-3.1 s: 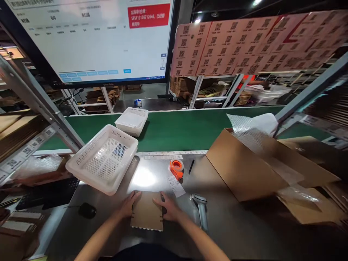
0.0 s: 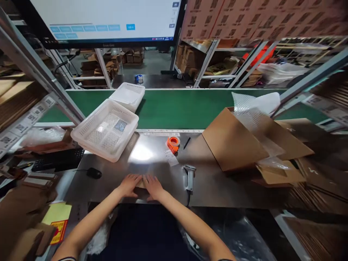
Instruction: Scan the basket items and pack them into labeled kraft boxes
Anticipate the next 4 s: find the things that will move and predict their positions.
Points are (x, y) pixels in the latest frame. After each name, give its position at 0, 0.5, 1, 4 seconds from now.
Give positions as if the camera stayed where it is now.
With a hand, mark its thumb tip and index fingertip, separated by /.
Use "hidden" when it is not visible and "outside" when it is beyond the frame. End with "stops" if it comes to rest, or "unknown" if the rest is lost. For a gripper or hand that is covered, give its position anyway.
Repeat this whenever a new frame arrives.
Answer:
small kraft box: (141, 186) (152, 194) (173, 190) (146, 175)
white shipping label: (172, 158) (172, 158) (172, 158) (160, 162)
left hand: (136, 196)/(142, 180) (138, 193)/(149, 184) (135, 193)/(138, 184) (144, 171)/(143, 166)
right hand: (149, 199)/(142, 178) (153, 183)/(151, 176) (172, 198)/(178, 186) (165, 163)/(162, 165)

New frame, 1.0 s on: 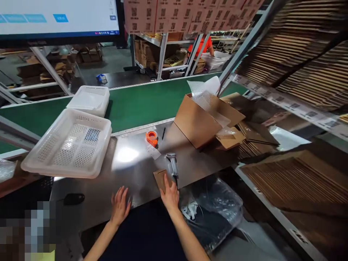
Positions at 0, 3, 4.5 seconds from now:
small kraft box: (162, 181) (134, 177) (132, 169)
white shipping label: (154, 152) (144, 159) (144, 179)
left hand: (127, 199)/(128, 188) (130, 174)/(129, 168) (139, 172)/(136, 177)
right hand: (163, 187)/(165, 174) (148, 158)/(146, 161) (145, 174)/(143, 174)

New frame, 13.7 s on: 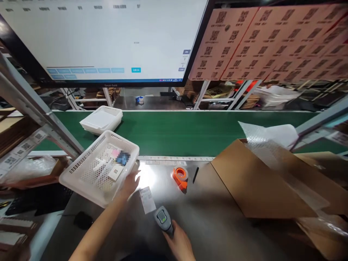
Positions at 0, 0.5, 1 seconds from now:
gray barcode scanner: (164, 220) (157, 209) (160, 202)
small white product box: (115, 172) (122, 162) (146, 178)
left hand: (134, 172)/(136, 167) (123, 162)/(123, 161) (143, 173)/(145, 174)
right hand: (166, 229)/(164, 224) (156, 217)/(155, 209) (158, 210)/(159, 206)

